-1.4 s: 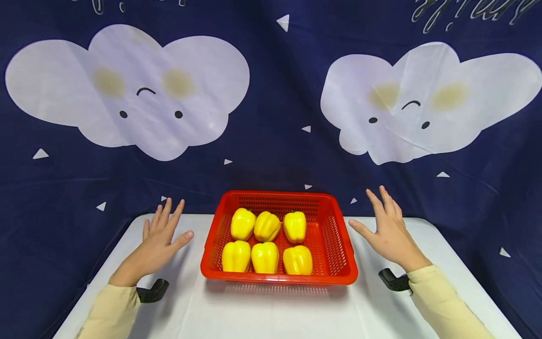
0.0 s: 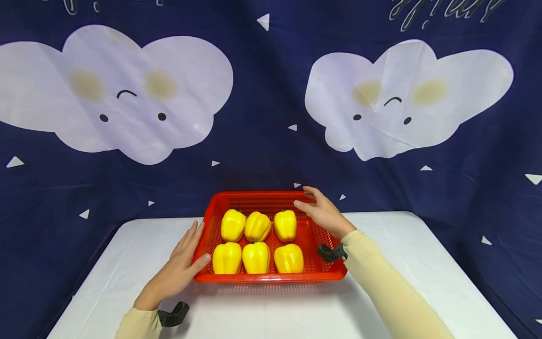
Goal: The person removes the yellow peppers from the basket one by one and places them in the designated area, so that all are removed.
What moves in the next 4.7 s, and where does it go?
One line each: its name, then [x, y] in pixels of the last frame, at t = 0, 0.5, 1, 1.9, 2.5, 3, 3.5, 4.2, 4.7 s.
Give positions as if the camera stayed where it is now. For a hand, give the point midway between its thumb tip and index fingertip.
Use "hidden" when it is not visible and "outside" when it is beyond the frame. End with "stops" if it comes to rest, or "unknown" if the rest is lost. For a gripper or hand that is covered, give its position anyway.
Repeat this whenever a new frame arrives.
yellow bell pepper: [285, 226] [285, 226] [285, 226] [285, 228] [286, 226] [288, 219] [294, 216] [306, 214] [320, 213]
right hand: [300, 196] [286, 207] [284, 217] [283, 228] [285, 227] [287, 221] [293, 217] [307, 215] [321, 214]

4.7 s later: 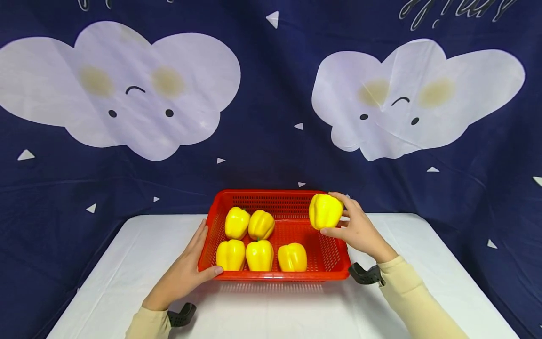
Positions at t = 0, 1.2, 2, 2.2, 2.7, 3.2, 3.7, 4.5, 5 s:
yellow bell pepper: [325, 212] [352, 209] [354, 216] [355, 217] [355, 222] [354, 226] stops
right hand: [326, 213] [356, 208] [358, 214] [358, 216] [357, 221] [357, 224] stops

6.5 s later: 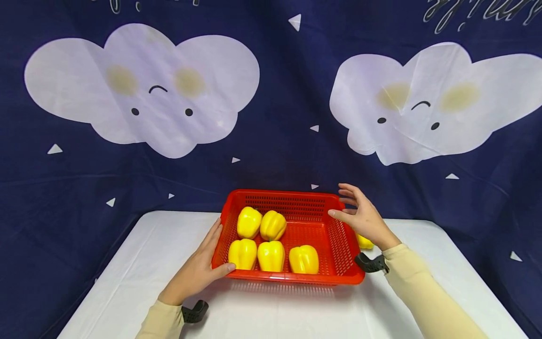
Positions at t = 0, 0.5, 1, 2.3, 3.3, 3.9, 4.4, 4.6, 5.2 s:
yellow bell pepper: [273, 226] [273, 226] [273, 226] [272, 225] [273, 225] [274, 225] [276, 222] [279, 220] [285, 214]
right hand: [336, 198] [311, 199] [290, 206] [273, 221] [272, 222] [273, 223] [275, 220] [278, 218] [284, 212]

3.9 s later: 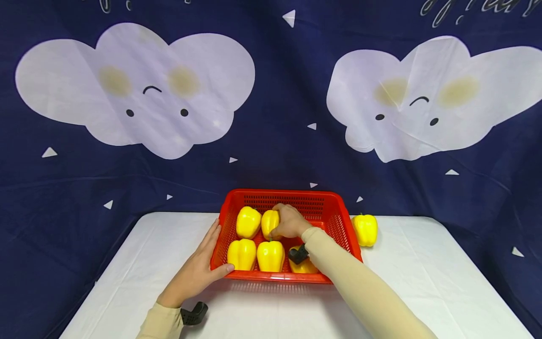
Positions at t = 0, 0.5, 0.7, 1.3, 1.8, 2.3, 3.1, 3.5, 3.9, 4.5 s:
yellow bell pepper: [273, 225] [274, 221] [278, 220] [283, 213] [293, 216] [308, 216] [333, 215] [341, 218] [353, 218] [369, 220]
right hand: [271, 223] [273, 219] [276, 218] [282, 211] [294, 213] [309, 214] [336, 215] [345, 217] [357, 217] [374, 219]

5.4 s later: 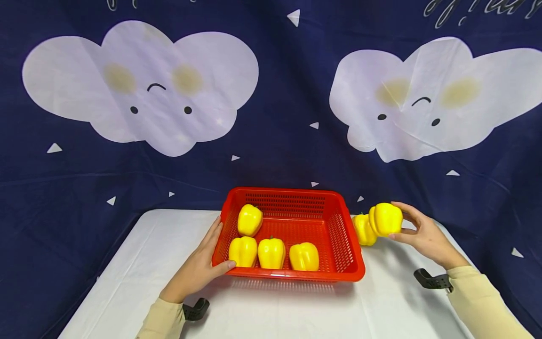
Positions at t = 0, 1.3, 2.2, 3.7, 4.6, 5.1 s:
yellow bell pepper: [385, 219] [397, 227] [394, 231] stops
right hand: [390, 220] [403, 226] [399, 232] [394, 231] [401, 214] [377, 208]

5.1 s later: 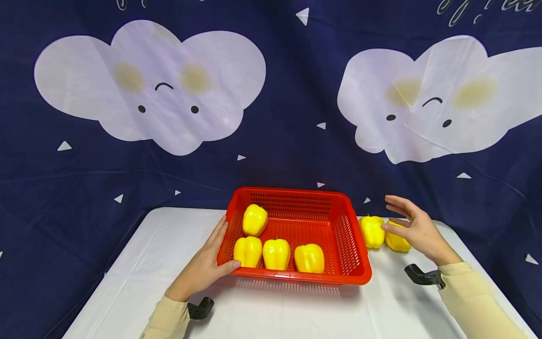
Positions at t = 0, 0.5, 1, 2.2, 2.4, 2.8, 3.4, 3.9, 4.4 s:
right hand: [384, 211] [355, 206] [325, 203] [270, 205] [264, 206] [257, 209] [254, 214] stops

